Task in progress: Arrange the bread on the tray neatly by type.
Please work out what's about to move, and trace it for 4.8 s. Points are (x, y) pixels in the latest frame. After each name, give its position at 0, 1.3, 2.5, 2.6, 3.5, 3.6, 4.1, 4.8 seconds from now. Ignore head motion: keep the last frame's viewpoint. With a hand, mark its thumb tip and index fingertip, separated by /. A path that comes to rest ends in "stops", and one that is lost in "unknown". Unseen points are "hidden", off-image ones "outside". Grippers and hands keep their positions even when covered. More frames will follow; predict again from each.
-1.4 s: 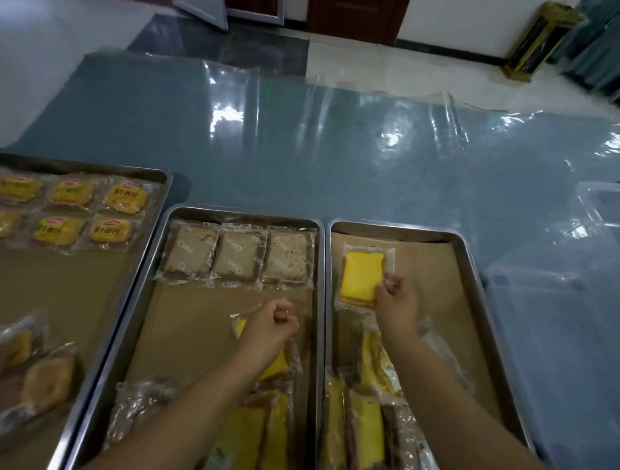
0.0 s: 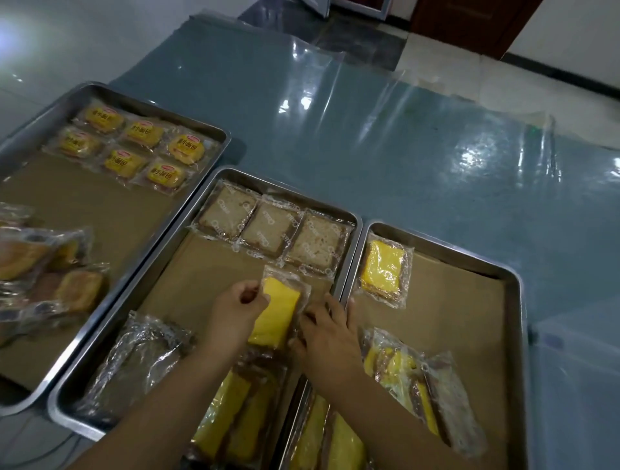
wrapped yellow bread slice: (274, 312) (432, 287) stops
wrapped brown bread slice: (453, 402) (453, 402) (439, 384) (423, 365) (197, 270) (198, 270) (194, 273) (191, 271)
left hand: (267, 293)/(264, 283) (382, 310)/(408, 287) (434, 358)/(458, 350) (411, 339)/(431, 326) (167, 281)/(185, 236) (168, 284)/(191, 246) (174, 297)/(202, 261) (214, 378)/(229, 346)
right hand: (290, 337)/(300, 315) (449, 300)/(449, 300) (463, 389)/(463, 373) (452, 373)/(453, 356) (211, 292)/(211, 275) (209, 294)/(213, 272) (246, 316)/(241, 299) (248, 404)/(246, 396)

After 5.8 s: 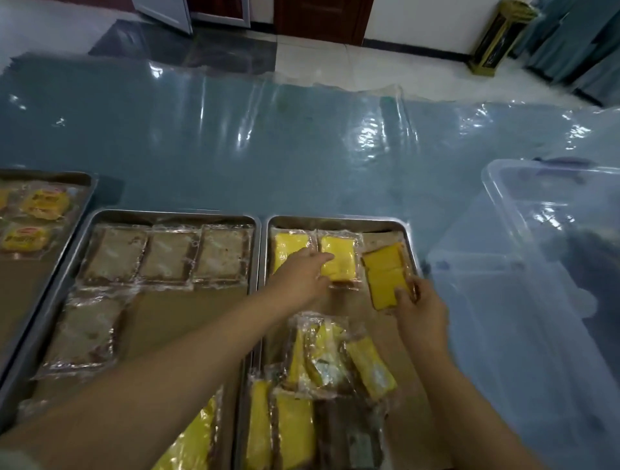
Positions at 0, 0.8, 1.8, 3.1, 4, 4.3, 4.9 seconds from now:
wrapped yellow bread slice: (386, 276) (385, 258) stops
wrapped yellow bread slice: (371, 367) (371, 367) (365, 366) (343, 300) (299, 322) (302, 326) (311, 329)
wrapped yellow bread slice: (296, 359) (296, 359) (300, 373) (352, 413) (352, 413) (352, 413) (355, 408)
wrapped yellow bread slice: (327, 355) (327, 355) (328, 357) (384, 417) (384, 417) (384, 417) (402, 426)
left hand: (329, 275)/(332, 250) (346, 282)/(347, 249) (312, 338)/(307, 314) (303, 299)/(300, 279) (292, 344)/(296, 310) (294, 347)/(304, 305) (360, 393)/(354, 351)
right hand: (400, 287)/(399, 277) (376, 284)/(385, 257) (379, 350)/(388, 350) (355, 308)/(354, 301) (322, 341)/(305, 324) (343, 332)/(328, 319) (397, 354)/(403, 377)

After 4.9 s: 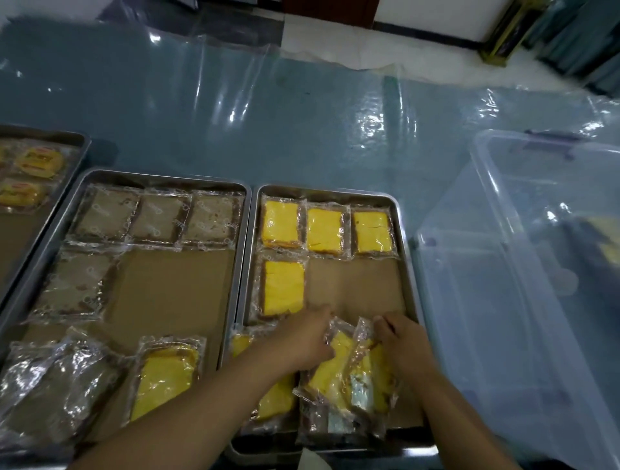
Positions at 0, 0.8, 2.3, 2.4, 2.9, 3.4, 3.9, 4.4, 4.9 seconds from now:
wrapped yellow bread slice: (330, 364) (334, 288) stops
wrapped yellow bread slice: (371, 378) (373, 378) (377, 380) (380, 377) (398, 287) (383, 295) (377, 285) (377, 285) (373, 290)
left hand: (336, 352)/(334, 314) (302, 275)/(302, 257) (337, 312)/(347, 276) (347, 313)/(352, 283) (351, 313)/(354, 282) (346, 309)/(349, 269) (345, 311)/(343, 268) (331, 299)/(330, 259) (160, 319)/(165, 281)
right hand: (375, 318)/(379, 339) (344, 298)/(340, 297) (381, 335)/(381, 335) (383, 335)/(389, 341) (397, 299)/(404, 305) (369, 311)/(379, 286) (362, 294)/(370, 270) (359, 291)/(366, 270) (233, 325)/(224, 298)

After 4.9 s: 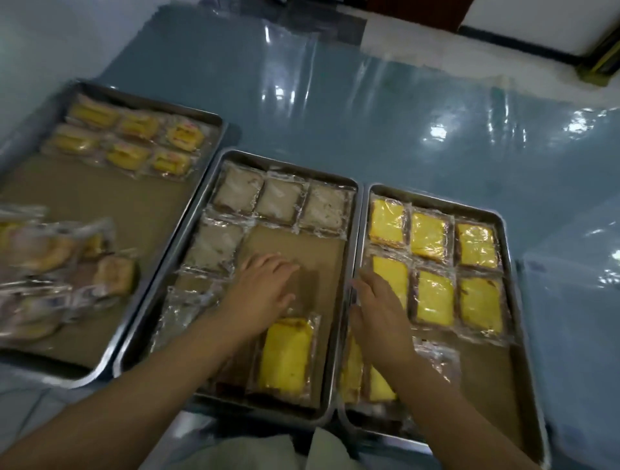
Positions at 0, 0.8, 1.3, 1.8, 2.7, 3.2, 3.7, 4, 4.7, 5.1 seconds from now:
wrapped brown bread slice: (189, 315) (225, 322) (274, 264) (263, 257) stops
wrapped brown bread slice: hidden (184, 346) (184, 346) (184, 346) (184, 339) (249, 301) (313, 272) stops
left hand: (296, 293)/(301, 259) (203, 305)/(198, 298) (214, 252)/(225, 215) (220, 263)/(225, 219) (181, 299)/(183, 295) (229, 259)/(233, 257) (263, 285)/(278, 249) (260, 284)/(276, 249) (248, 292)/(265, 260) (267, 345)/(290, 330)
right hand: (357, 311)/(352, 284) (237, 305)/(246, 297) (271, 288)/(278, 268) (264, 279)/(267, 246) (207, 355)/(201, 357) (256, 318)/(257, 325) (326, 286)/(330, 288) (319, 285)/(332, 279) (318, 313)/(319, 305) (378, 391)/(376, 374)

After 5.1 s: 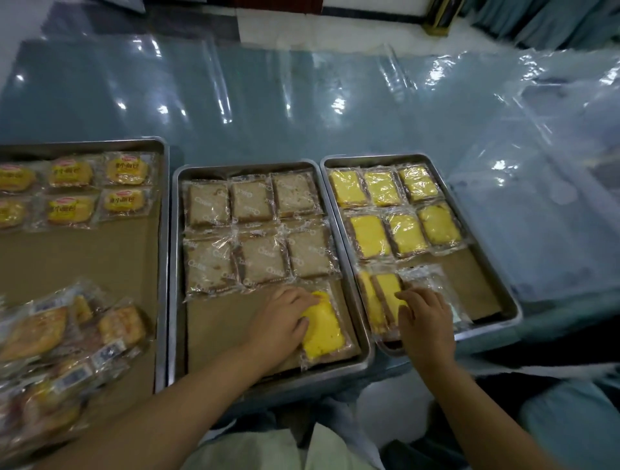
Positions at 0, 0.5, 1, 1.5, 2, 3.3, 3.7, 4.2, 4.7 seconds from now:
wrapped brown bread slice: (436, 291) (434, 297) (432, 277) (332, 279) (222, 335) (214, 340) stops
wrapped yellow bread slice: (321, 326) (321, 326) (321, 326) (321, 326) (321, 326) (318, 321) (413, 286) (473, 283) (470, 283)
left hand: (304, 317)/(318, 297) (415, 304)/(422, 285) (411, 271)/(406, 254) (320, 298)/(327, 291) (204, 379)/(209, 355) (312, 312)/(309, 309) (405, 283)/(406, 273) (426, 283)/(426, 258) (431, 281)/(427, 264)
right hand: (402, 311)/(396, 299) (440, 303)/(452, 297) (452, 269)/(455, 279) (362, 269)/(357, 274) (247, 362)/(235, 356) (338, 341)/(329, 318) (437, 296)/(437, 290) (498, 291)/(490, 285) (482, 290)/(466, 280)

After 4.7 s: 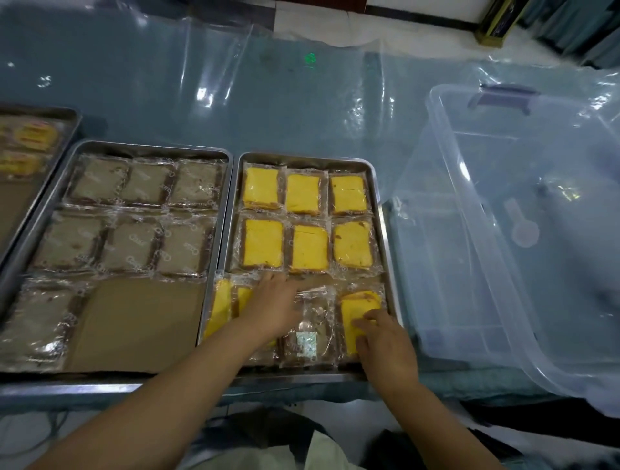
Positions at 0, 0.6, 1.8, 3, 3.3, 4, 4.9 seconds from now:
wrapped brown bread slice: (310, 328) (202, 270) (99, 321) (105, 320) stops
wrapped yellow bread slice: (245, 302) (245, 302) (245, 302) (296, 318) (298, 315) (287, 325) hidden
wrapped yellow bread slice: (219, 308) (219, 308) (219, 308) (251, 317) (254, 318) (220, 321) (220, 321)
left hand: (303, 307)/(308, 287) (194, 245)/(184, 236) (61, 352)/(91, 319) (245, 336)/(256, 293) (247, 340)/(261, 296) (169, 323)/(179, 287) outside
right hand: (362, 331)/(352, 315) (244, 273)/(232, 281) (126, 341)/(101, 325) (281, 331)/(306, 317) (283, 329)/(292, 305) (210, 302)/(208, 297) outside

